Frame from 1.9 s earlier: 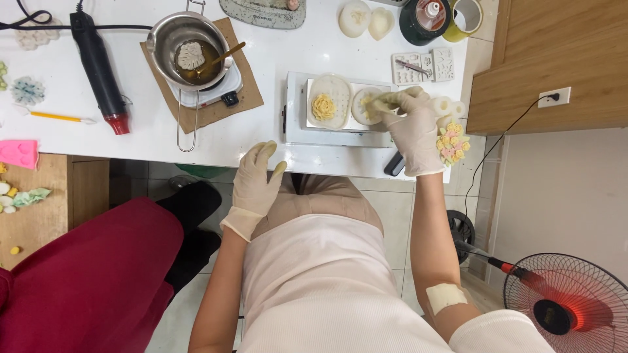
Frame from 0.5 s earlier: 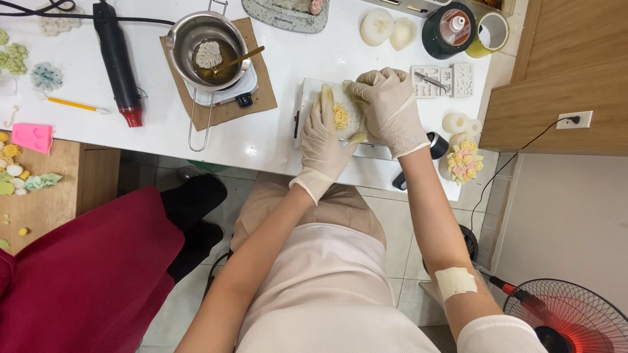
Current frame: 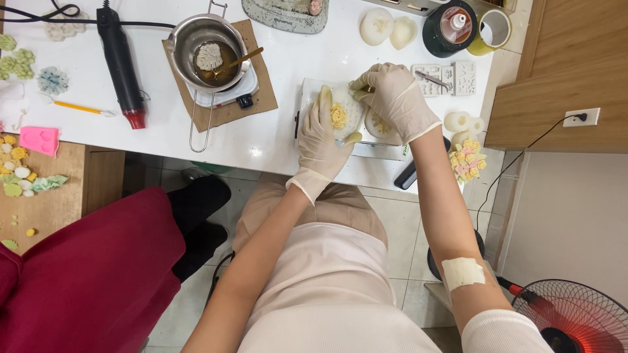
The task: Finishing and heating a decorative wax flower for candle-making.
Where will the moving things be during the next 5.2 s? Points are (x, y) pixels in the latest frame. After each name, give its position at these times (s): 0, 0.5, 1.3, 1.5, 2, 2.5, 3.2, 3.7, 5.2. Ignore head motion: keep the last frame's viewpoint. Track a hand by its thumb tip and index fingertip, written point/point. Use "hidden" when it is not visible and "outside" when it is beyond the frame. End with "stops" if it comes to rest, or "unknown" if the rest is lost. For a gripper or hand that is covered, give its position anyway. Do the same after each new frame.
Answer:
left hand: (359, 138)/(323, 88) (353, 139)/(323, 87) (351, 140)/(325, 88) (350, 139)/(324, 86) (350, 138)/(324, 86) (352, 138)/(322, 86) (339, 140)/(319, 94) (345, 139)/(317, 82) (350, 140)/(318, 94)
right hand: (357, 95)/(359, 89) (360, 99)/(362, 92) (360, 96)/(359, 91) (367, 95)/(366, 88) (399, 120)/(399, 108) (367, 123)/(371, 113) (359, 123)/(361, 124) (351, 122)/(356, 118) (394, 121)/(397, 110)

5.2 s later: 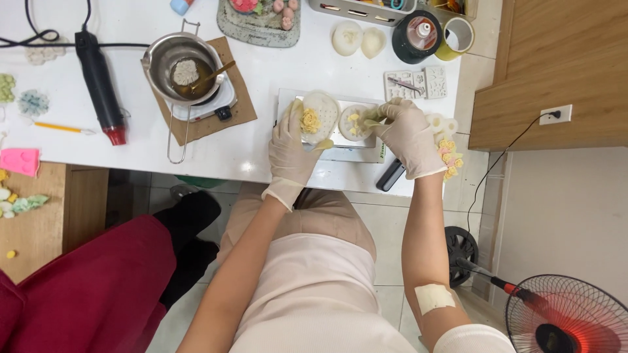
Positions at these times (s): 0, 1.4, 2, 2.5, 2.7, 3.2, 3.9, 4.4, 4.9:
left hand: (331, 146)/(297, 102) (326, 147)/(295, 101) (325, 146)/(295, 100) (324, 144)/(293, 100) (327, 144)/(294, 100) (328, 147)/(291, 100) (324, 143)/(292, 100) (316, 141)/(287, 98) (315, 142)/(286, 98)
right hand: (372, 125)/(374, 115) (332, 144)/(326, 133) (331, 142)/(327, 133) (329, 140)/(323, 131) (330, 136)/(325, 128) (350, 125)/(349, 114) (361, 120)/(366, 113) (331, 125)/(331, 111) (335, 119)/(329, 110)

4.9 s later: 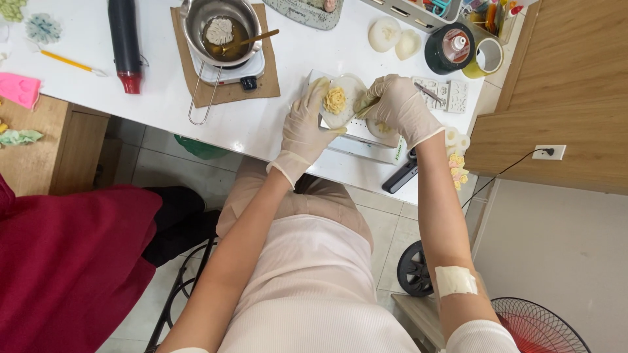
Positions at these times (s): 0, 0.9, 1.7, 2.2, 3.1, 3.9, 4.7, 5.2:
left hand: (343, 133)/(326, 83) (340, 134)/(322, 84) (342, 135)/(316, 82) (326, 158)/(302, 111) (314, 172)/(301, 131) (401, 196)/(389, 189) (522, 175)/(512, 124) (537, 174)/(574, 123)
right hand: (369, 114)/(365, 104) (397, 118)/(401, 112) (413, 117)/(403, 121) (382, 156)/(393, 147) (388, 144)/(396, 140) (405, 103)/(478, 80) (606, 133)/(609, 19) (600, 170)/(587, 53)

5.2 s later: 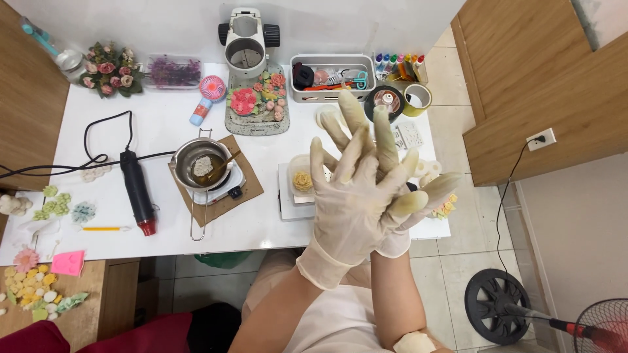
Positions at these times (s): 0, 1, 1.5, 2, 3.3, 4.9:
left hand: (417, 196)/(416, 147) (329, 150)/(332, 126) (323, 155)/(312, 149) (341, 161)/(327, 174) (374, 174)/(369, 142) (220, 220)/(191, 193)
right hand: (450, 174)/(383, 106) (337, 210)/(331, 142) (328, 235)/(323, 137) (346, 210)/(337, 117) (390, 169)/(355, 122) (248, 168)/(241, 161)

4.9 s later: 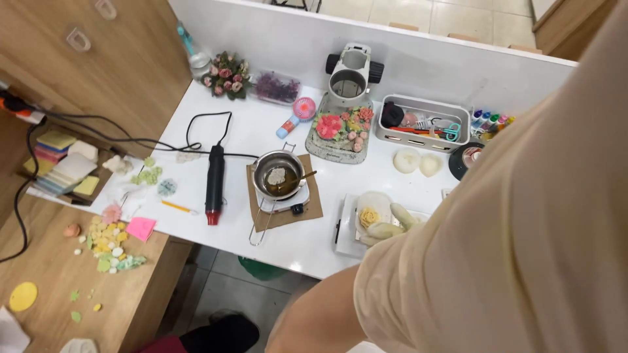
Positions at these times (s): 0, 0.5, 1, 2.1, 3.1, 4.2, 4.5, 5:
right hand: (344, 189)/(337, 181) (394, 181)/(379, 179) (498, 239)/(492, 217) (414, 240)/(421, 234) (403, 282)/(405, 270) (417, 268)/(414, 265) (414, 267)/(412, 262) (425, 257)/(424, 254)

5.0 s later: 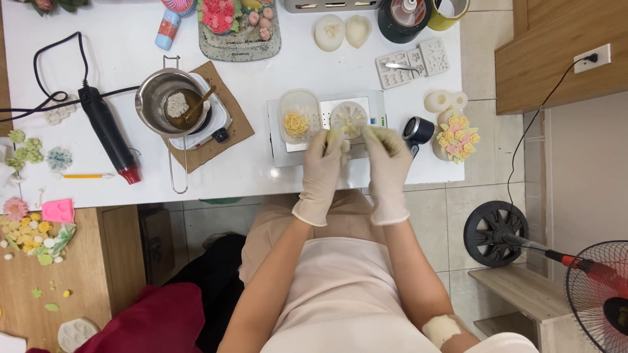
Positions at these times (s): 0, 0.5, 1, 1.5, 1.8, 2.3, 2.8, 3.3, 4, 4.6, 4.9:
left hand: (338, 132)/(342, 147) (325, 130)/(331, 142) (317, 129)/(327, 142) (319, 130)/(328, 141) (317, 129)/(326, 139) (317, 127)/(328, 139) (334, 108)/(346, 121) (345, 137)/(350, 141) (333, 113)/(341, 124) (326, 115)/(333, 124) (327, 114)/(333, 124)
right hand: (365, 133)/(364, 130) (362, 113)/(365, 109) (344, 121)/(352, 118) (340, 124)/(350, 118) (352, 128)/(354, 118) (350, 132)/(346, 120) (351, 125)/(350, 111) (350, 150)/(354, 138) (363, 115)/(368, 110) (359, 120)/(362, 105) (379, 120)/(367, 110)

